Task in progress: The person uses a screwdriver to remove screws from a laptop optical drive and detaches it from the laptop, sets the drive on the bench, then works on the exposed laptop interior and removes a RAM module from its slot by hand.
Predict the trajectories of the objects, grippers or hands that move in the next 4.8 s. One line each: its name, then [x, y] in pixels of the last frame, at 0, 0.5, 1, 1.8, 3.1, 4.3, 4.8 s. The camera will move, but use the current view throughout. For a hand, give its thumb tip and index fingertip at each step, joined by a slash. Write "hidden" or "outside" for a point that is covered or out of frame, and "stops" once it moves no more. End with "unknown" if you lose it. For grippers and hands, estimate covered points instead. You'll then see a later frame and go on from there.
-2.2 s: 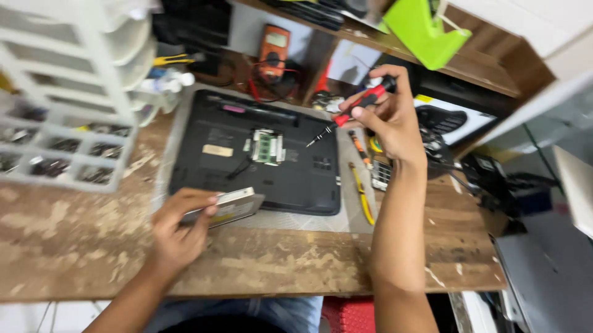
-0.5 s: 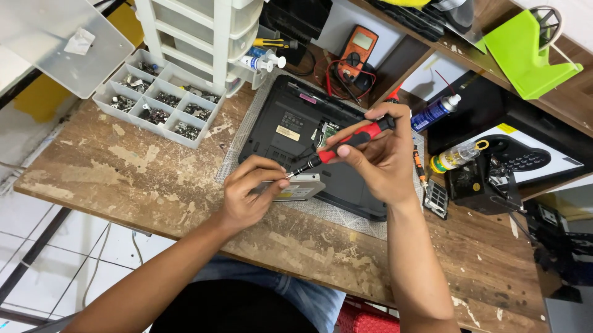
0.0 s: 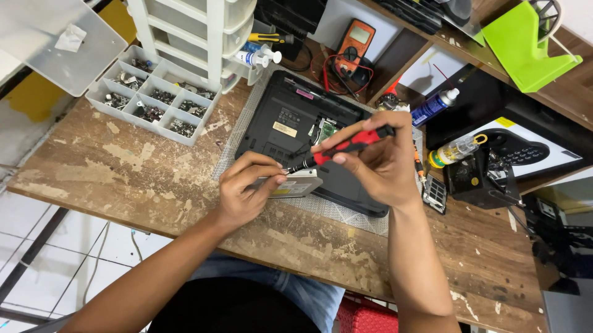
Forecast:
red and black screwdriver: [341, 150] [355, 142] [348, 140] [337, 144] stops
left hand: [283, 171]/[283, 173] [292, 192]/[283, 173] [289, 181]/[283, 175] [290, 178]/[286, 173] [295, 188]/[286, 180] stops
right hand: [334, 154]/[365, 122] [351, 144]/[398, 110] [344, 142]/[387, 111] [334, 156]/[369, 121] [315, 162]/[351, 133] [316, 161]/[357, 133] [315, 159]/[366, 136]

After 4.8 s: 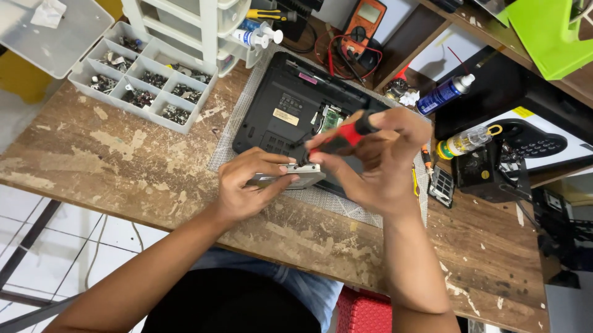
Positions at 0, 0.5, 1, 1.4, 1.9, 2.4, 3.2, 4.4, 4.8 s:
red and black screwdriver: [339, 140] [339, 139] [340, 140] [332, 142] [326, 143] [338, 137] [349, 142] [328, 149] [326, 139]
left hand: [297, 177]/[286, 173] [298, 178]/[285, 174] [298, 178]/[284, 175] [298, 179]/[284, 174] [296, 174]/[282, 173] [296, 170]/[287, 172] [299, 177]/[288, 170] [296, 177]/[286, 161] [295, 177]/[285, 163]
right hand: [317, 154]/[377, 130] [304, 150]/[375, 122] [317, 157]/[371, 126] [310, 158]/[359, 124] [306, 161]/[352, 125] [312, 159]/[366, 111] [328, 156]/[383, 128] [315, 162]/[353, 137] [301, 159]/[350, 118]

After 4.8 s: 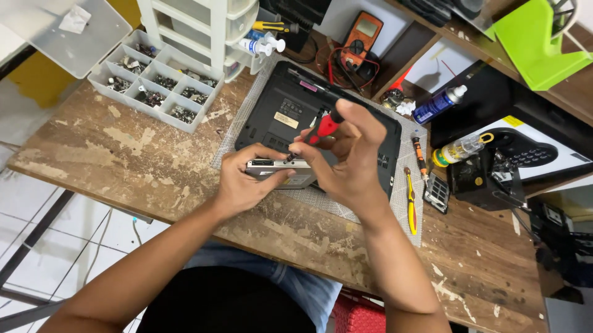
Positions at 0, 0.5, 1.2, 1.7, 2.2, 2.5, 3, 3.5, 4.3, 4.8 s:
red and black screwdriver: [319, 131] [309, 138] [356, 121] [340, 116] [362, 116] [351, 126] [351, 134] [344, 137] [341, 143] [408, 110]
silver optical drive with yellow label: [283, 174] [281, 172] [284, 173] [294, 173] [294, 176] [297, 176] [297, 179] [297, 178] [297, 176] [295, 171]
left hand: [292, 173]/[283, 159] [291, 166]/[283, 155] [283, 163]/[266, 148] [294, 164]/[291, 159] [292, 168]/[307, 158] [302, 169]/[308, 162] [303, 174]/[312, 165] [301, 175]/[312, 164] [299, 175]/[308, 165] [298, 170]/[303, 161]
right hand: [296, 151]/[340, 110] [300, 157]/[334, 113] [340, 135]/[393, 85] [343, 141]/[320, 129] [349, 128]/[399, 68] [339, 138]/[373, 86] [341, 144]/[368, 98] [331, 152]/[357, 115] [330, 162]/[359, 119] [388, 127]/[484, 55]

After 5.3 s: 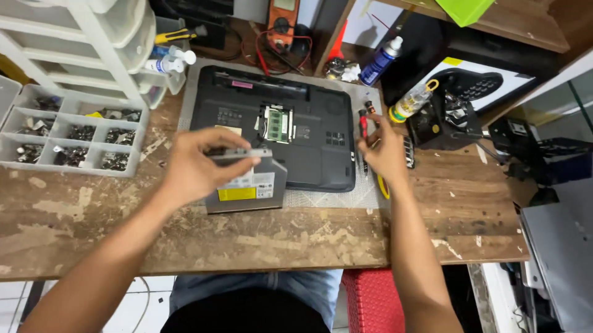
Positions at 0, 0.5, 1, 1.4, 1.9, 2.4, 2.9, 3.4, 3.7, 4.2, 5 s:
red and black screwdriver: [364, 137] [359, 151] [357, 154] [356, 153] [356, 155] hidden hidden hidden hidden hidden hidden
silver optical drive with yellow label: [246, 181] [261, 113] [244, 108] [238, 105] [221, 92] [250, 115] [276, 131] [328, 113] [329, 106] [332, 109] [327, 113]
short black cable: hidden hidden hidden hidden hidden hidden hidden hidden [252, 141] [236, 131] [254, 138]
left hand: [252, 163]/[248, 151] [235, 68]/[226, 68] [201, 77]/[192, 80] [191, 76]/[186, 80] [165, 70]/[165, 74] [207, 86]/[203, 90] [242, 106]/[240, 94] [262, 147]/[260, 129] [259, 148]/[261, 137] [247, 129]/[258, 114] [252, 121]/[265, 112]
right hand: [359, 141]/[367, 116] [360, 141]/[362, 131] [352, 141]/[351, 138] [352, 138]/[351, 137] [351, 132]/[350, 132] [314, 132]/[319, 109] [315, 123]/[309, 120] [369, 107]/[362, 110] [370, 107]/[364, 111] [372, 106]/[367, 110] [367, 107]/[363, 111]

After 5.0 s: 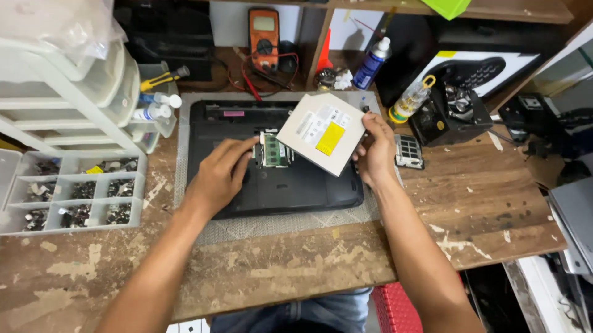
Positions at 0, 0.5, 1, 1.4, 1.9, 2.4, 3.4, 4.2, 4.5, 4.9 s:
silver optical drive with yellow label: [323, 132] [352, 142] [439, 180] [453, 192] [459, 193] [455, 193] [448, 197] stops
black laptop: [274, 157] [274, 157] [274, 157] [274, 157] [274, 157] [274, 157] [268, 159] [273, 191] stops
short black cable: [251, 172] [263, 175] [326, 190] [414, 185] [431, 187] [398, 184] hidden [265, 175] [276, 157] [273, 157]
left hand: [248, 154]/[259, 143] [278, 175]/[282, 167] [340, 188]/[352, 184] [417, 190]/[433, 185] [436, 191]/[450, 191] [406, 189]/[423, 179] [248, 150]/[251, 125] [255, 182]/[255, 152] [262, 187]/[254, 150] [260, 187]/[254, 150]
right hand: [364, 117]/[361, 122] [387, 113]/[385, 116] [483, 165]/[477, 165] [497, 182]/[490, 182] [489, 185]/[488, 180] [468, 178]/[475, 171] [276, 155]/[273, 154] [270, 174]/[269, 179] [276, 161]/[271, 156] [271, 161]/[268, 158]

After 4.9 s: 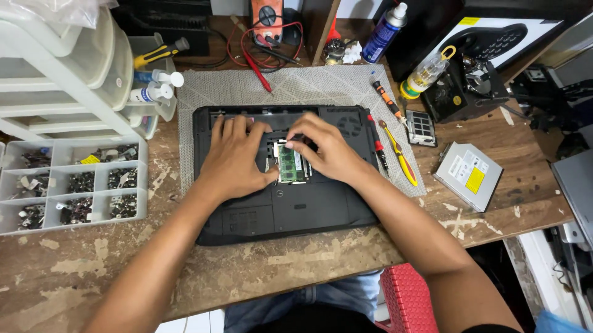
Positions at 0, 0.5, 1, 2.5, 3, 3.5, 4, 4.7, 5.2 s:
short black cable: [291, 140] [278, 156] [279, 156] hidden hidden hidden hidden hidden hidden
left hand: [275, 172]/[267, 132] [270, 152]/[267, 130] [269, 148]/[270, 133] [283, 190]/[285, 185] [287, 191]/[287, 184] [287, 190]/[287, 183] [286, 191]/[287, 185] [286, 191]/[288, 186] [285, 186]/[279, 172]
right hand: [289, 144]/[286, 141] [284, 146]/[279, 143] [290, 141]/[290, 142] [294, 136]/[289, 136] [292, 145]/[285, 133] [291, 143]/[289, 134] [290, 141]/[289, 135] [291, 140]/[290, 137] [295, 168]/[292, 139]

